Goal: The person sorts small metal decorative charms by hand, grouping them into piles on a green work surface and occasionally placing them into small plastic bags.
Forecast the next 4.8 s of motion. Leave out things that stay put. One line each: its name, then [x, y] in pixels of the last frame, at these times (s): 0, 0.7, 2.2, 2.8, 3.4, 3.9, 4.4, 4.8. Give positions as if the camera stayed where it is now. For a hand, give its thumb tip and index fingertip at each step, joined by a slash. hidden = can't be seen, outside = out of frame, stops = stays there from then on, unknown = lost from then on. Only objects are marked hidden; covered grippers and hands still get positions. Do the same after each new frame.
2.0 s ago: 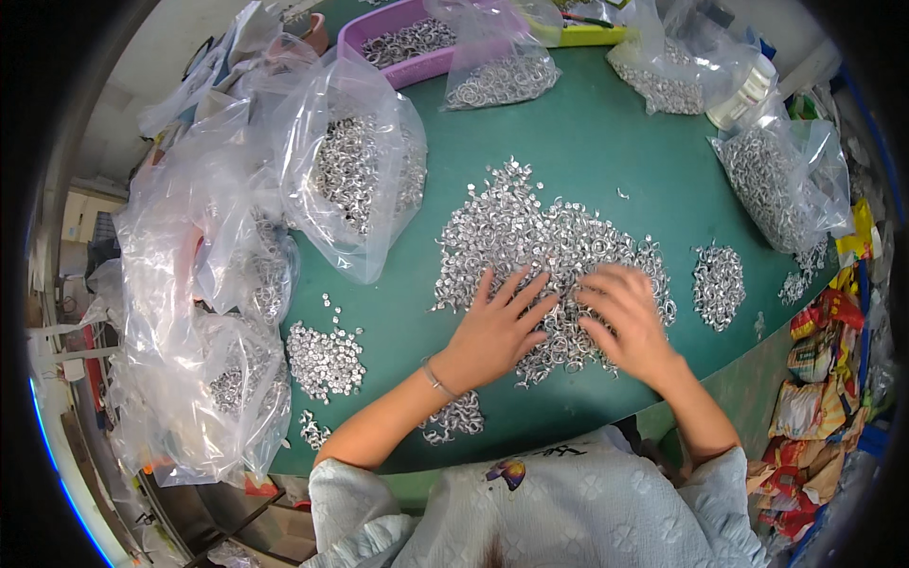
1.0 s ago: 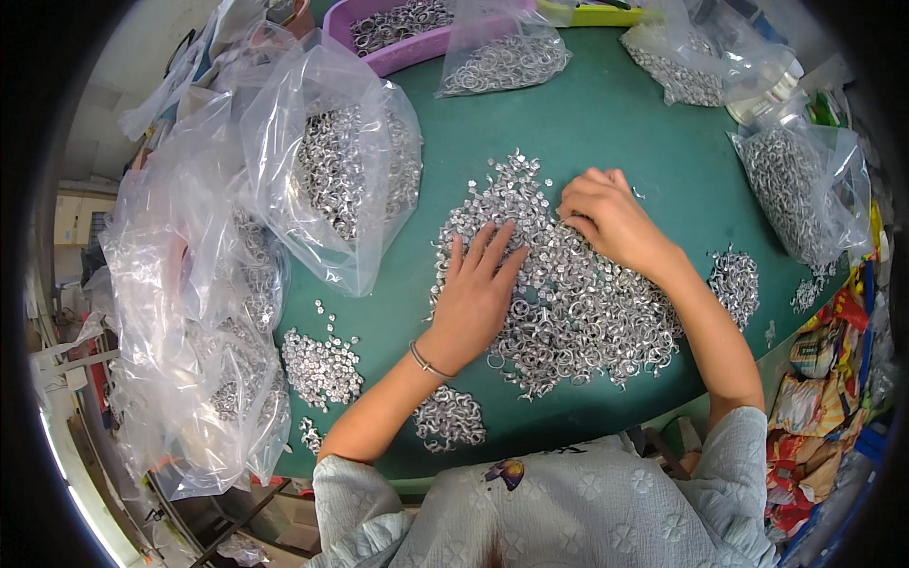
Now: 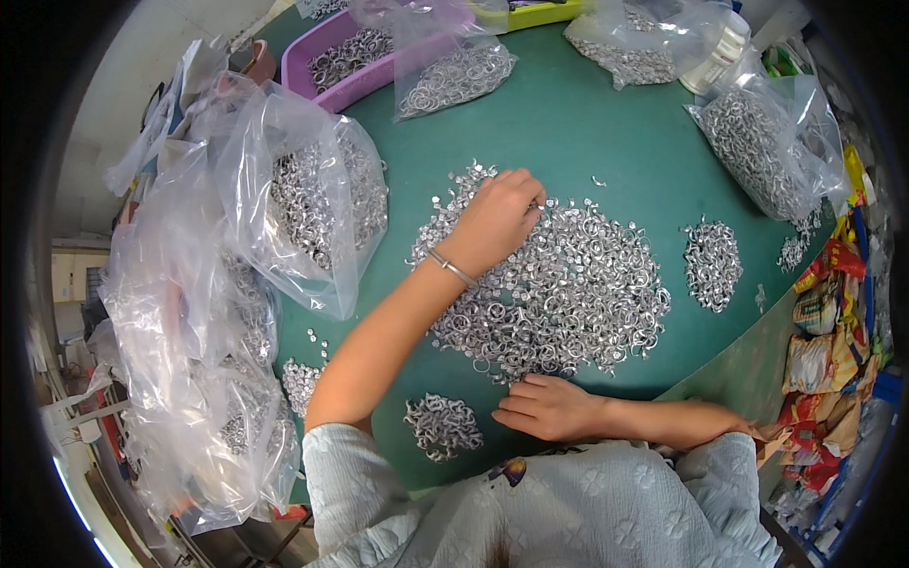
small bunch of curved silver charms: [443, 426] [443, 426] [443, 426] [448, 431] [466, 437] [458, 431] [470, 451] [486, 462]
left hand: [533, 213]/[536, 202] [466, 210]/[468, 192] [477, 468]/[468, 456] [465, 435]/[520, 429] [466, 429]/[495, 419] [485, 427]/[501, 420] [484, 422]/[509, 415] [486, 424]/[515, 421]
right hand: [522, 424]/[500, 413] [500, 421]/[485, 410] [476, 434]/[448, 402] [485, 447]/[450, 423] [509, 476]/[484, 461] [488, 473]/[463, 468] [428, 440]/[389, 420] [473, 470]/[452, 458]

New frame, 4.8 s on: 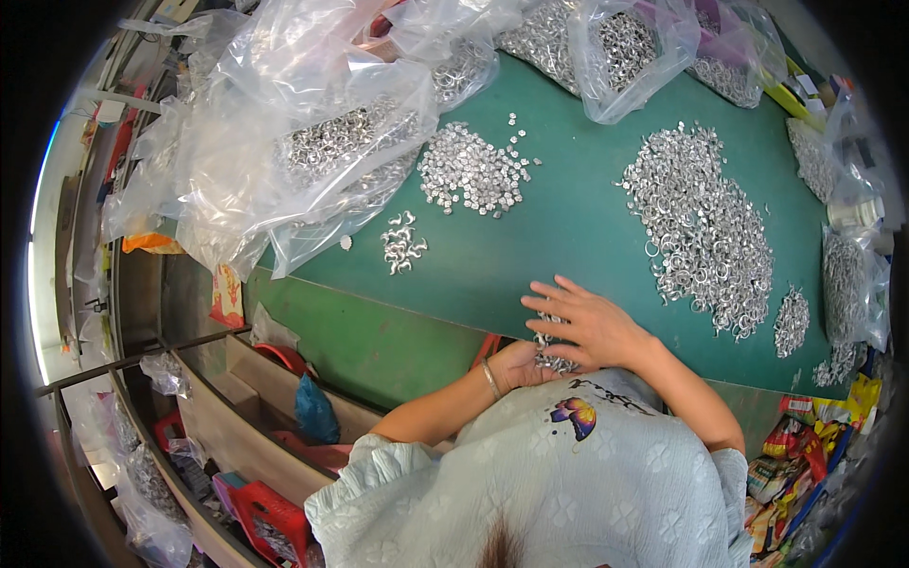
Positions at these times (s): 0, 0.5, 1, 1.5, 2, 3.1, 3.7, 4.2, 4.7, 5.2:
small bunch of curved silver charms: [554, 355] [553, 357] [573, 372] [665, 369] [835, 331] hidden hidden hidden hidden hidden
large heap of mixed silver charms: [700, 227] [700, 227] [700, 227] [700, 227] [700, 227] [703, 227] [693, 208] stops
left hand: [559, 325]/[584, 341] [544, 330]/[564, 344] [565, 344]/[587, 348] [669, 330]/[675, 345] [846, 311]/[848, 329] [690, 309]/[718, 276] [668, 248]/[682, 211] [650, 262]/[662, 210] [709, 278]/[740, 257] [720, 229]/[732, 210]
right hand: [548, 351]/[535, 327] [552, 401]/[534, 385] [555, 402]/[553, 393] [644, 383]/[655, 377] [836, 325]/[842, 324] [677, 321]/[717, 277] [684, 252]/[714, 215] [706, 294]/[748, 274] [744, 307]/[749, 293] [737, 298]/[744, 294]

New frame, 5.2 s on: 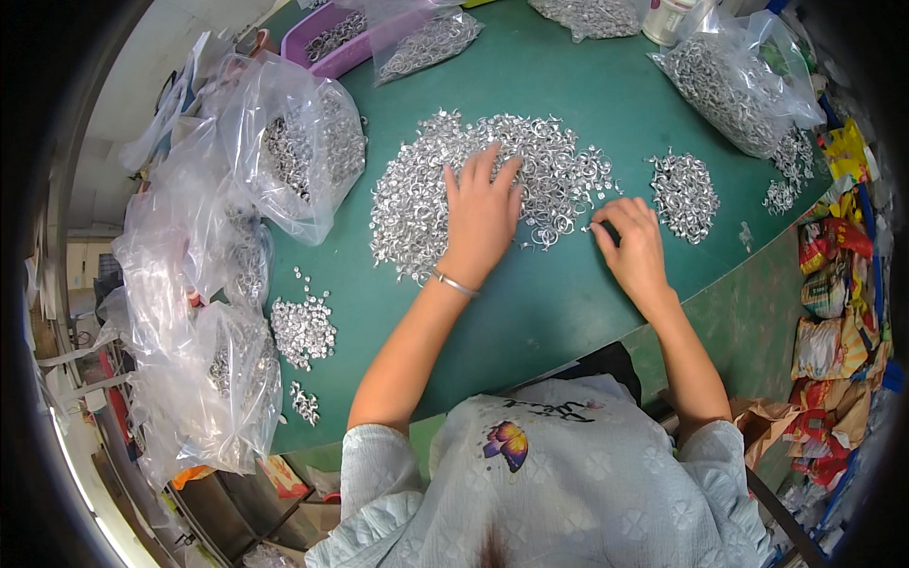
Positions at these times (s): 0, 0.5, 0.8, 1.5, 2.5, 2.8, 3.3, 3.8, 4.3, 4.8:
tangled clump of silver charms: hidden hidden hidden [454, 209] [793, 200] [789, 140] hidden hidden hidden hidden
small silver charm: hidden hidden hidden hidden hidden hidden hidden [475, 181] [622, 96] hidden
left hand: [519, 189]/[516, 161] [457, 295]/[457, 262] [435, 225]/[431, 203] [438, 226]/[435, 205] [438, 246]/[432, 217] [173, 400]/[146, 365] [465, 285]/[429, 228] [453, 294]/[454, 257] [448, 298]/[437, 264] [457, 291]/[441, 248]
right hand: [597, 229]/[601, 220] [573, 243]/[573, 222] [497, 221]/[490, 198] [466, 212]/[459, 204] [793, 195]/[787, 192] [785, 135]/[784, 145] [645, 180]/[645, 156] [482, 182]/[478, 177] [634, 100]/[632, 87] [668, 103]/[672, 78]

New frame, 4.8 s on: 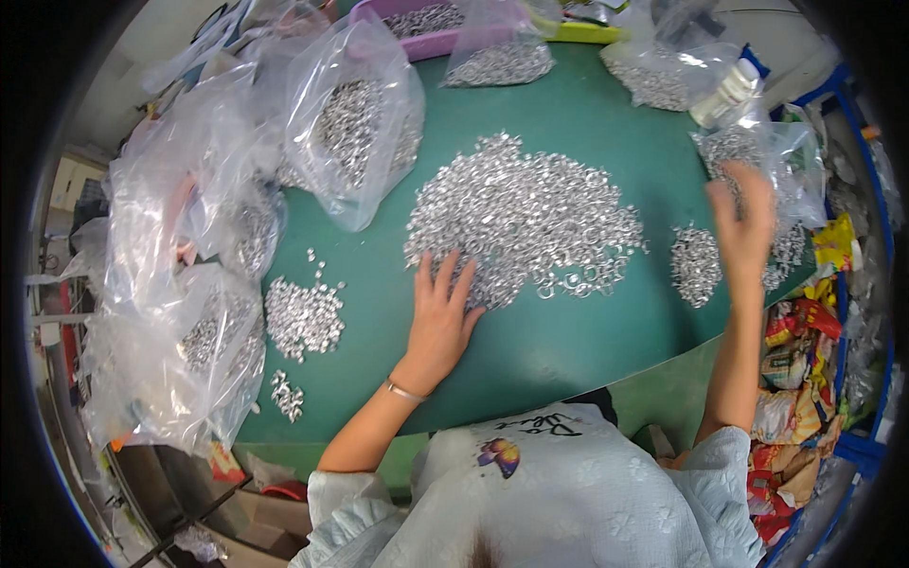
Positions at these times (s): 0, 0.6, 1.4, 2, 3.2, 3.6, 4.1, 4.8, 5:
handful of silver rings: hidden [423, 271] [415, 290] hidden [507, 295] [562, 302] [563, 302] [536, 288] [527, 283]
left hand: [476, 309]/[474, 264] [442, 268]/[436, 255] [426, 287]/[430, 270] [440, 264]/[442, 246] [521, 271]/[537, 263] [555, 261]/[583, 277] [562, 284]/[580, 274] [504, 287]/[533, 262] [500, 277]/[528, 254]
right hand: [712, 186]/[721, 166] [585, 240]/[586, 233] [478, 251]/[485, 244] [529, 255]/[531, 251] [570, 203]/[567, 194] [582, 265]/[579, 266] [592, 289]/[592, 272] [595, 219]/[598, 208] [613, 227]/[613, 220]

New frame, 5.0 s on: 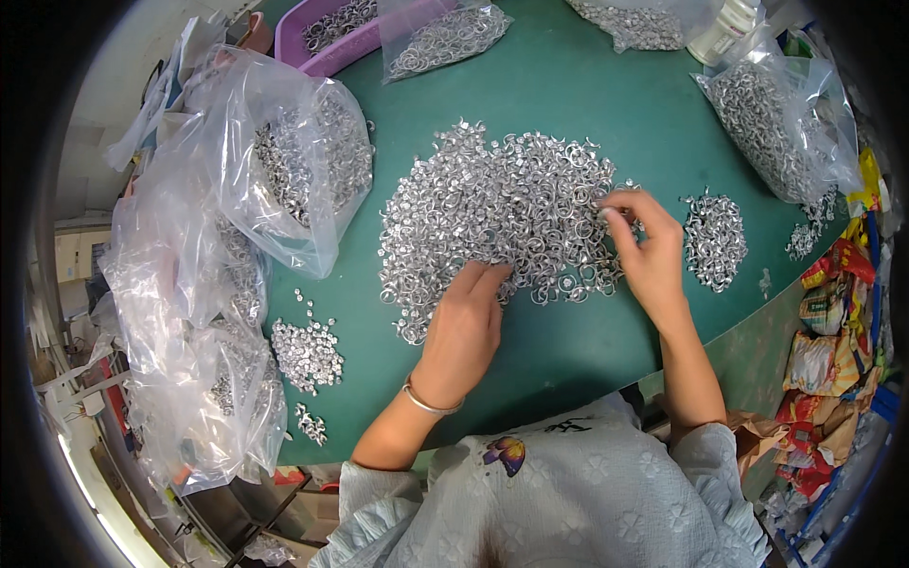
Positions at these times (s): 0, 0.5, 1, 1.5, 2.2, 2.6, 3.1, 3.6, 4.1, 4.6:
handful of silver rings: [510, 299] [487, 293] hidden hidden hidden [528, 268] [517, 373] [413, 299] [395, 295] hidden
few small silver charms: hidden hidden [625, 221] [611, 270] [600, 270] [594, 270] [566, 332] [484, 302] hidden hidden
left hand: [481, 294]/[506, 265] [482, 277]/[510, 270] [491, 268]/[506, 254] [522, 304]/[538, 286] [522, 295]/[518, 283] [532, 264]/[532, 260] [518, 353]/[529, 352] [422, 294]/[414, 286] [410, 301]/[398, 290] [484, 348]/[469, 334]
right hand: [606, 214]/[605, 206] [545, 243]/[553, 244] [635, 215]/[631, 208] [601, 268]/[606, 259] [560, 278]/[567, 270] [603, 268]/[599, 259] [568, 313]/[553, 320] [473, 302]/[467, 288] [477, 311]/[469, 303] [542, 303]/[531, 311]

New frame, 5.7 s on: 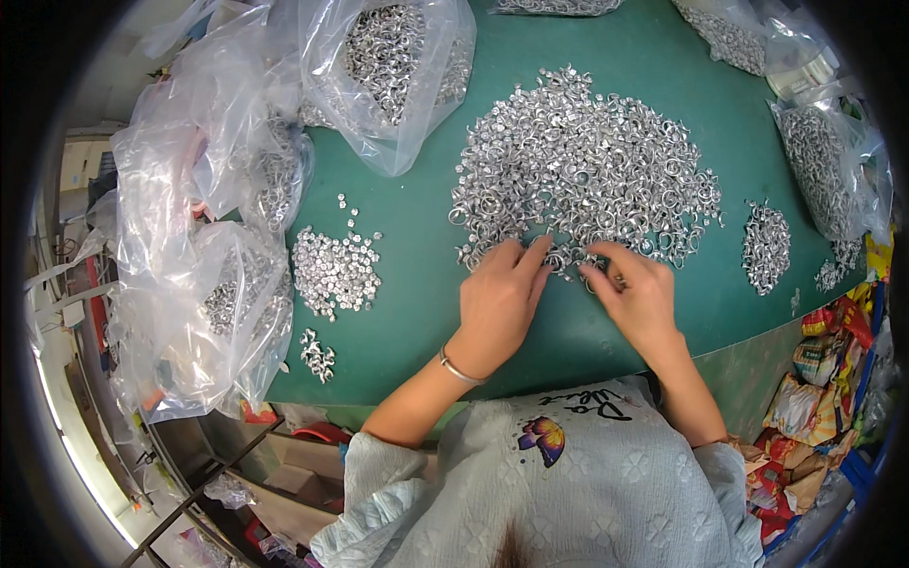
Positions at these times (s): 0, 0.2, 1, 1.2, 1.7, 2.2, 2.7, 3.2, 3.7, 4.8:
handful of silver rings: hidden hidden [495, 277] [491, 293] hidden hidden hidden [461, 236] [514, 252] [540, 238]
few small silver charms: [611, 273] hidden hidden hidden hidden hidden hidden [641, 212] [651, 208] hidden
left hand: [545, 270]/[544, 246] [543, 273]/[544, 248] [521, 280]/[512, 274] [493, 267]/[498, 281] [478, 220]/[475, 200] [496, 228]/[491, 217] [497, 234]/[490, 221] [490, 226]/[491, 226] [526, 194]/[538, 230] [563, 206]/[578, 202]
right hand: [585, 271]/[592, 248] [574, 279]/[583, 253] [590, 222]/[594, 200] [577, 233]/[575, 216] [609, 242]/[580, 202] [646, 208]/[642, 192] [601, 204]/[611, 183] [624, 207]/[631, 204] [660, 204]/[645, 199] [885, 212]/[884, 213]

